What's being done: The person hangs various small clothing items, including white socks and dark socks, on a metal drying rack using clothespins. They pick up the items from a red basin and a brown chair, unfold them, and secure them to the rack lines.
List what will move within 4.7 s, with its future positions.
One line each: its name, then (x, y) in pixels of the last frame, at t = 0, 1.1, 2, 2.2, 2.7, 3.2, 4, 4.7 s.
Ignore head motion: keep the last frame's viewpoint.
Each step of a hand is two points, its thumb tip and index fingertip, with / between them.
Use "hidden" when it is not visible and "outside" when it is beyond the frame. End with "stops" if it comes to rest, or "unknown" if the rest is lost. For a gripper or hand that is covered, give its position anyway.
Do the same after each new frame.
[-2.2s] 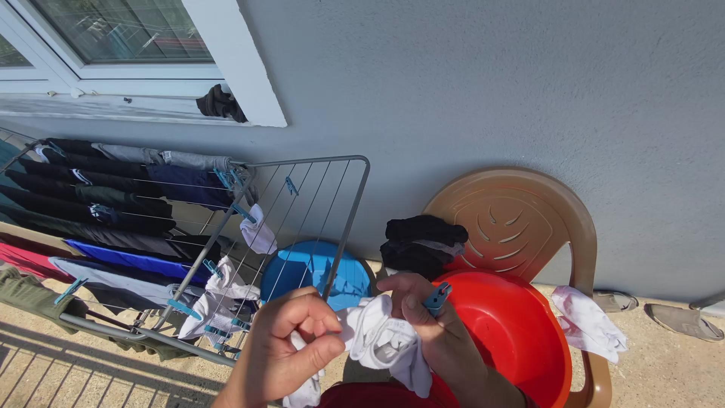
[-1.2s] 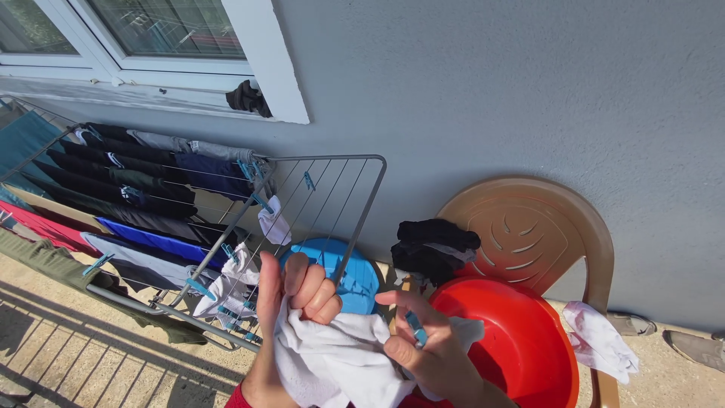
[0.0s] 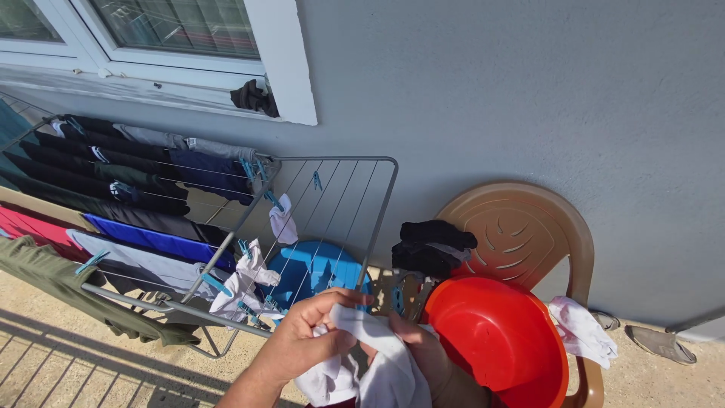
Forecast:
blue clothespin: (398, 300) (268, 283) (260, 265) (286, 222) (312, 215) (283, 247) (266, 242) (280, 199)
white sock: (385, 357) (236, 355) (244, 308) (242, 287) (254, 299) (247, 314) (168, 296) (224, 272)
larger white sock: (325, 377) (176, 405) (188, 379) (171, 369) outside outside (196, 406) (299, 339)
left hand: (354, 334)/(364, 318) (230, 336)/(236, 332) (201, 295)/(224, 279) (184, 311)/(187, 281) (217, 318)/(234, 312) (213, 325)/(226, 341) (131, 329)/(159, 329) (217, 220)/(217, 250)
right hand: (391, 307)/(352, 318) (228, 341)/(265, 316) (217, 299)/(252, 284) (248, 248)/(274, 250) (275, 234)/(288, 235) (259, 260)/(271, 254) (217, 255)/(244, 264) (214, 224)/(257, 225)

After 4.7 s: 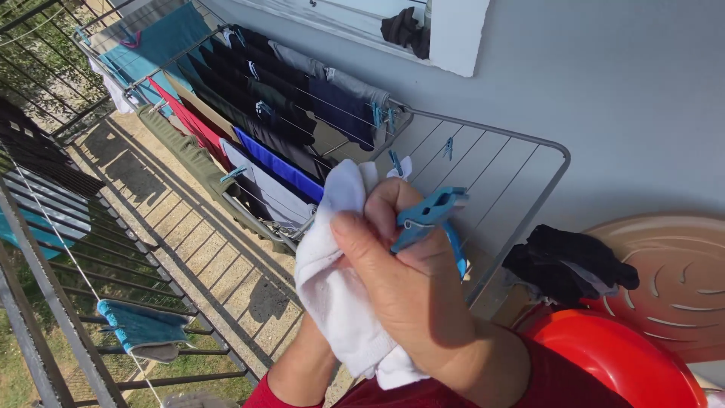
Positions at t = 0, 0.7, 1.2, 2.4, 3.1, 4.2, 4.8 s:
blue clothespin: (428, 215) (403, 167) (400, 162) (432, 187) (646, 245) (369, 146) (389, 174)
white sock: (338, 272) (346, 241) (338, 221) (358, 229) (562, 259) (375, 195) (380, 196)
larger white sock: (397, 369) (365, 302) (289, 283) (394, 346) (279, 299) (317, 193) (320, 194)
left hand: (343, 198)/(335, 229) (404, 305)/(357, 274) (390, 297)/(339, 276) (378, 275)/(397, 276) (293, 257)/(262, 275) (370, 190)/(368, 188) (384, 196)/(381, 201)
right hand: (341, 224)/(391, 244) (353, 188)/(379, 190) (346, 181)/(377, 184) (373, 206)/(410, 214) (588, 232)/(610, 248) (371, 150)/(379, 149) (392, 184)/(395, 175)

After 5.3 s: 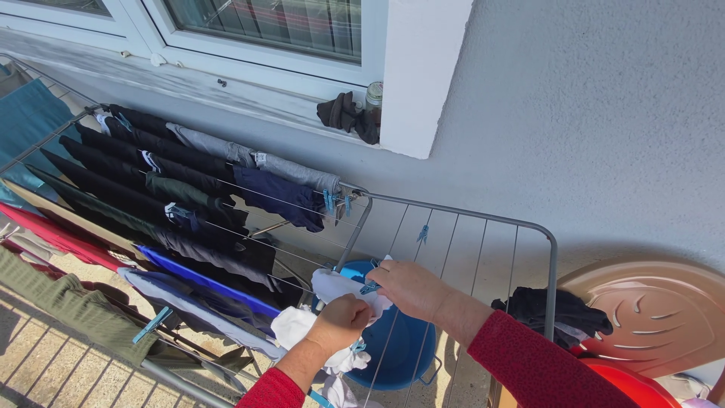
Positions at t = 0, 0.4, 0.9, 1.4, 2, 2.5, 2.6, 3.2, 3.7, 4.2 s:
blue clothespin: (369, 288) (364, 306) hidden hidden (385, 309) stops
larger white sock: (292, 328) (295, 336) (314, 343) (381, 373) outside outside outside outside outside outside
left hand: (369, 307)/(368, 321) (375, 317)/(368, 325) (324, 275)/(320, 295) (362, 342)/(369, 305) outside outside outside outside outside outside
right hand: (376, 297)/(370, 282) (380, 307)/(371, 302) (350, 301)/(346, 281) (396, 391)/(377, 358) outside outside outside outside outside outside

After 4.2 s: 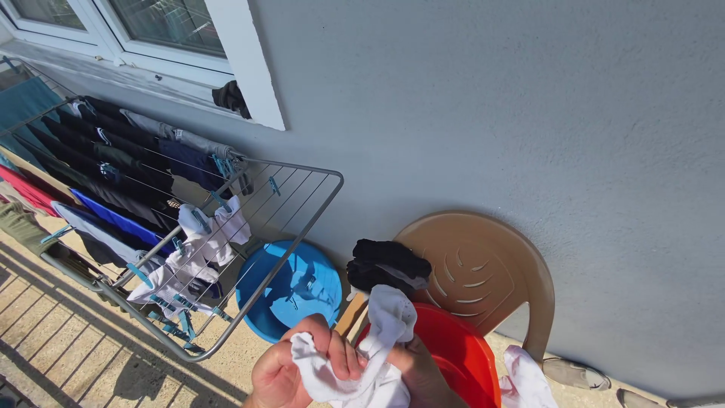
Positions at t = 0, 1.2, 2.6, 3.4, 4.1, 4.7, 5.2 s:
larger white sock: (389, 321) (373, 388) outside outside outside outside (299, 393)
small white ankle sock: (323, 368) hidden outside outside (363, 388) (391, 356) (387, 388)
small white ankle sock: (379, 389) outside outside outside outside (391, 382) (424, 405)
left hand: (303, 347)/(326, 353) (351, 366)/(382, 361) (362, 398)/(353, 401) (310, 367)/(316, 373) (353, 400)/(350, 404) (312, 379)/(324, 371) (286, 393)/(301, 359)
right hand: (365, 346)/(360, 329) outside outside (362, 393)/(360, 386) (367, 376)/(353, 347) (398, 325)/(400, 324) (431, 382)/(420, 387)

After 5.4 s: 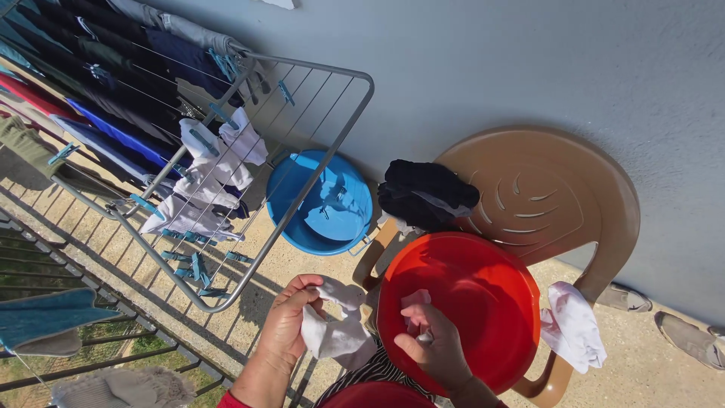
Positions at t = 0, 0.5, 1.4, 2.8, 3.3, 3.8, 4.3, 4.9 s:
larger white sock: (338, 324) (378, 300) (404, 267) (521, 326) (567, 306) (562, 339) (578, 338) (578, 338)
small white ankle sock: (415, 304) (415, 304) (415, 304) (415, 304) (415, 304) (414, 314) (464, 300) (488, 285)
small white ankle sock: (425, 335) (393, 345) (445, 314) (507, 390) (543, 368) (539, 393) (542, 403) (495, 335)
left hand: (318, 296)/(320, 281) (328, 282)/(328, 262) (366, 289)/(374, 279) (403, 320)/(406, 319) (416, 356)/(410, 354) (416, 317)/(413, 297) (448, 295)/(448, 285) (454, 271)/(456, 265)
right hand: (399, 339)/(402, 318) (410, 275)/(397, 282) (423, 252)/(418, 263) (519, 348)/(523, 344) (577, 353)/(587, 350) (582, 375)/(589, 384) (574, 393)/(567, 395) (524, 284)/(508, 286)

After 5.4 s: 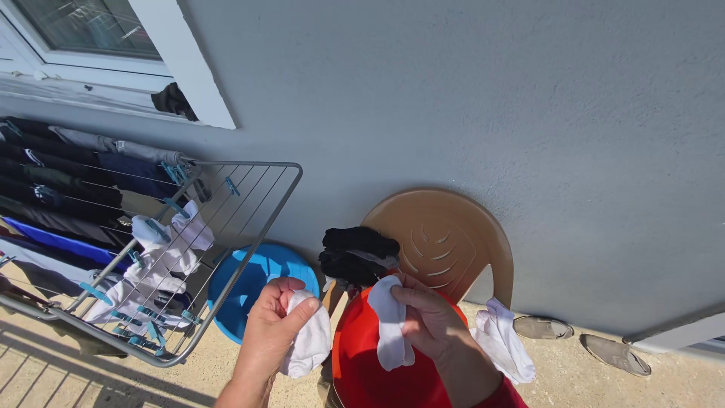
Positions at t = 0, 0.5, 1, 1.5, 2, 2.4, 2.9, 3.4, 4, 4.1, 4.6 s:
small white ankle sock: (306, 338) (272, 360) (327, 384) (271, 342) (137, 373) (84, 372) (103, 331) (105, 247) (142, 222) (150, 192) (209, 189)
small white ankle sock: (391, 323) (348, 324) (331, 353) (274, 325) (144, 356) (96, 360) (118, 331) (110, 245) (149, 223) (156, 192) (215, 189)
left hand: (315, 300)/(305, 284) (272, 314)/(267, 322) (319, 386)/(322, 340) (240, 350)/(267, 345) (106, 380)/outside (64, 395)/(67, 377) (117, 317)/(109, 328) (99, 230)/(119, 223) (139, 210)/(143, 213) (128, 179)/(132, 182) (215, 185)/(218, 186)
right hand: (394, 292)/(389, 279) (354, 306)/(357, 305) (341, 288)/(334, 278) (292, 284)/(290, 282) (166, 283)/(169, 277) (101, 303)/(100, 300) (119, 318)/(121, 309) (172, 225)/(172, 228) (243, 165)/(251, 170) (232, 163)/(251, 174) (263, 188)/(251, 191)

